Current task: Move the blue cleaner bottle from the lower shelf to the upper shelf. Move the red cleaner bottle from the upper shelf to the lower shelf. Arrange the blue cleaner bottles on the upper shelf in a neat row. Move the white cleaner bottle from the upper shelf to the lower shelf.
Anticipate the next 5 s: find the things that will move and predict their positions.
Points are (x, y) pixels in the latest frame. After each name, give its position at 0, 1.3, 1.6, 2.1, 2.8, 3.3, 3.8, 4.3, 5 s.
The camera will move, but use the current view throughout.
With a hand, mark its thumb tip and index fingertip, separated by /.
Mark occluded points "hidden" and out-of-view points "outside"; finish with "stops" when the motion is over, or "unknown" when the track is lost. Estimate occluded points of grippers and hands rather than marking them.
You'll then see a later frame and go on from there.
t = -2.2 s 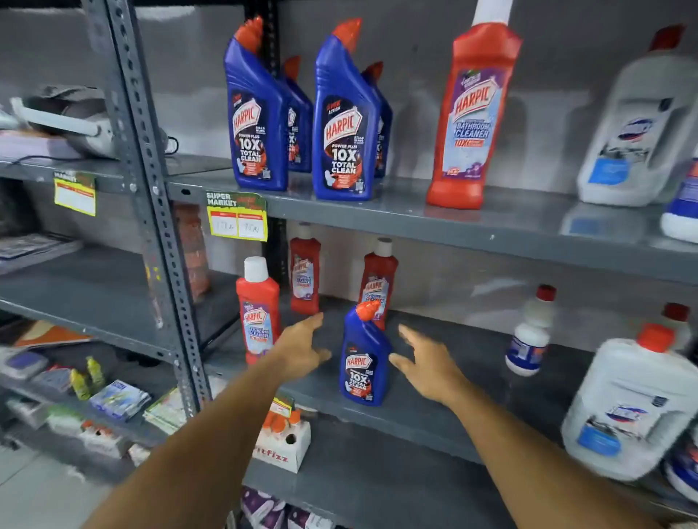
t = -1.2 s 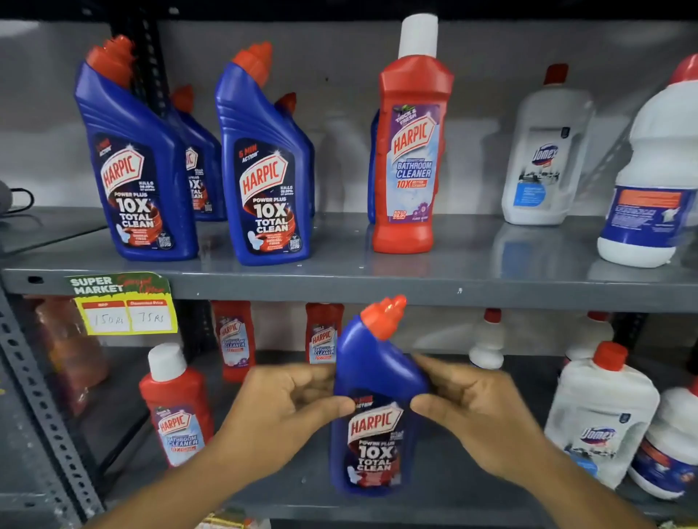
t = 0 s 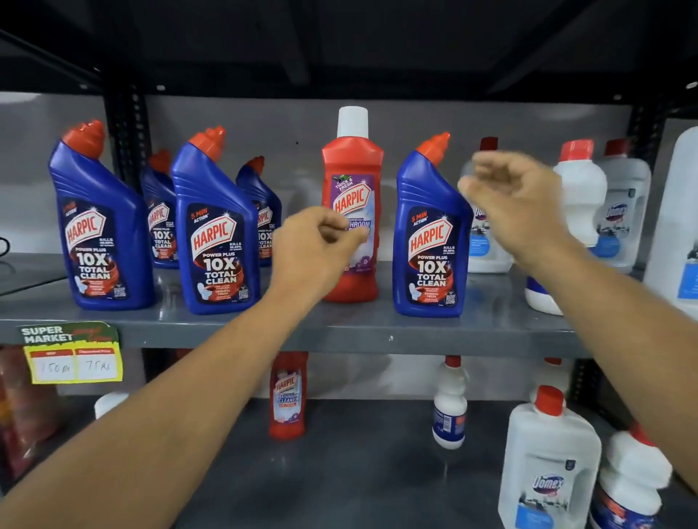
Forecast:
blue Harpic cleaner bottle: (432, 235) (432, 235) (432, 235) (432, 235) (432, 235) (365, 232) stops
red Harpic bathroom cleaner bottle: (351, 207) (277, 222) (253, 433) (272, 457) (281, 452) stops
small white bottle with red cap: (575, 218) (575, 218) (575, 218) (575, 218) (575, 218) (575, 218) (575, 218) (571, 228) (617, 316)
left hand: (366, 230)/(351, 227) (260, 311)/(270, 273) (232, 506)/(249, 452) (253, 501)/(260, 472) (398, 291)/(379, 258) (344, 269)/(348, 250) (362, 249)/(346, 209) (571, 274)/(556, 263) (574, 410)/(593, 362)
right hand: (465, 179)/(471, 158) (283, 154)/(282, 140) (275, 410)/(257, 364) (289, 431)/(290, 397) (460, 171)/(462, 155) (379, 188)/(369, 193) (438, 161)/(441, 143) (577, 156)/(576, 178) (617, 223)/(613, 224)

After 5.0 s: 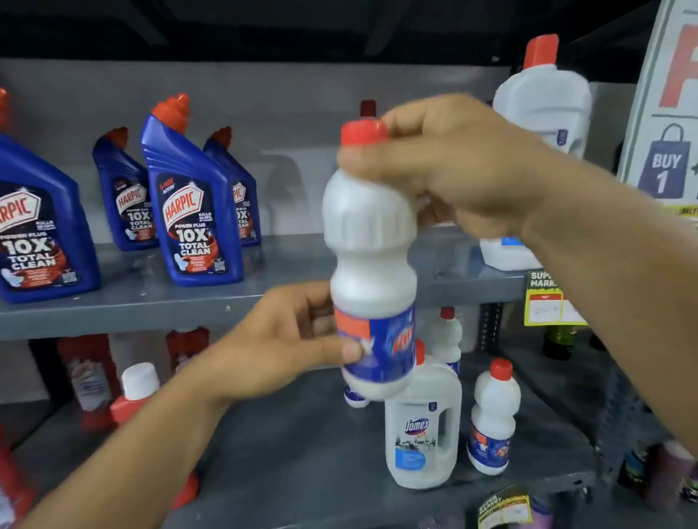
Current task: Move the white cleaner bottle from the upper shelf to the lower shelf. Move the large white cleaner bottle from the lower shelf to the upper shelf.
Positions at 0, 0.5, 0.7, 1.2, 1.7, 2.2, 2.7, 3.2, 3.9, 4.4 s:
small white bottle with red cap: (371, 262) (340, 435) (347, 440) (363, 435) stops
large white Domex bottle: (422, 420) (422, 420) (422, 420) (422, 420) (422, 420) (422, 416) (450, 451) (493, 339) (396, 173) (393, 170)
left hand: (356, 355)/(376, 309) (330, 486)/(343, 452) (346, 489)/(351, 453) (362, 482)/(367, 444) (389, 511)/(379, 497) (429, 503)/(422, 454) (433, 494)/(431, 465) (448, 384)/(454, 342) (366, 192)/(371, 181) (365, 194)/(372, 180)
right hand: (340, 168)/(354, 172) (335, 402)/(351, 404) (343, 399)/(360, 402) (362, 382)/(359, 376) (441, 380)/(432, 344) (447, 422)/(437, 366) (484, 460)/(464, 399) (556, 341)/(528, 235) (427, 143)/(435, 110) (430, 147)/(434, 131)

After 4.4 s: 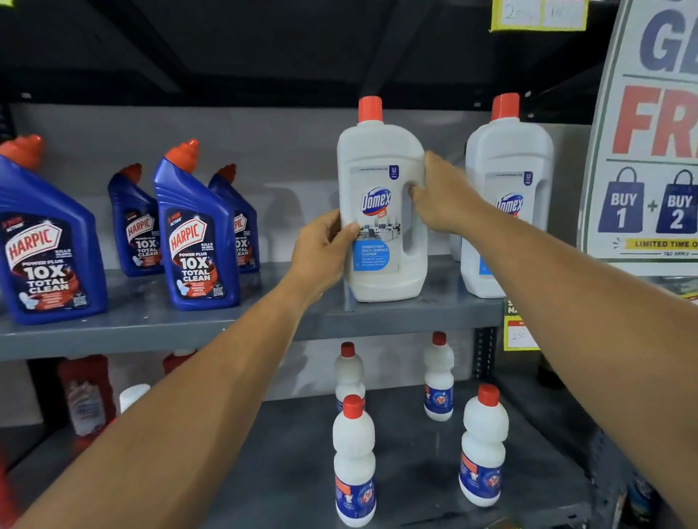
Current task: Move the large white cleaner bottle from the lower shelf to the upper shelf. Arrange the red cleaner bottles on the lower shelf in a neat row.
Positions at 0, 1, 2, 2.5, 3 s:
red Harpic bathroom cleaner bottle: (132, 406) (132, 406) (124, 470) (128, 477) (139, 472)
large white Domex bottle: (382, 205) (394, 221) stops
left hand: (354, 227)/(361, 215) (113, 222)/(154, 245) (79, 473)/(145, 461) (84, 459)/(148, 458) outside
right hand: (412, 185)/(417, 172) (229, 277)/(216, 272) (125, 486)/(139, 471) (119, 516)/(167, 471) outside/(299, 476)

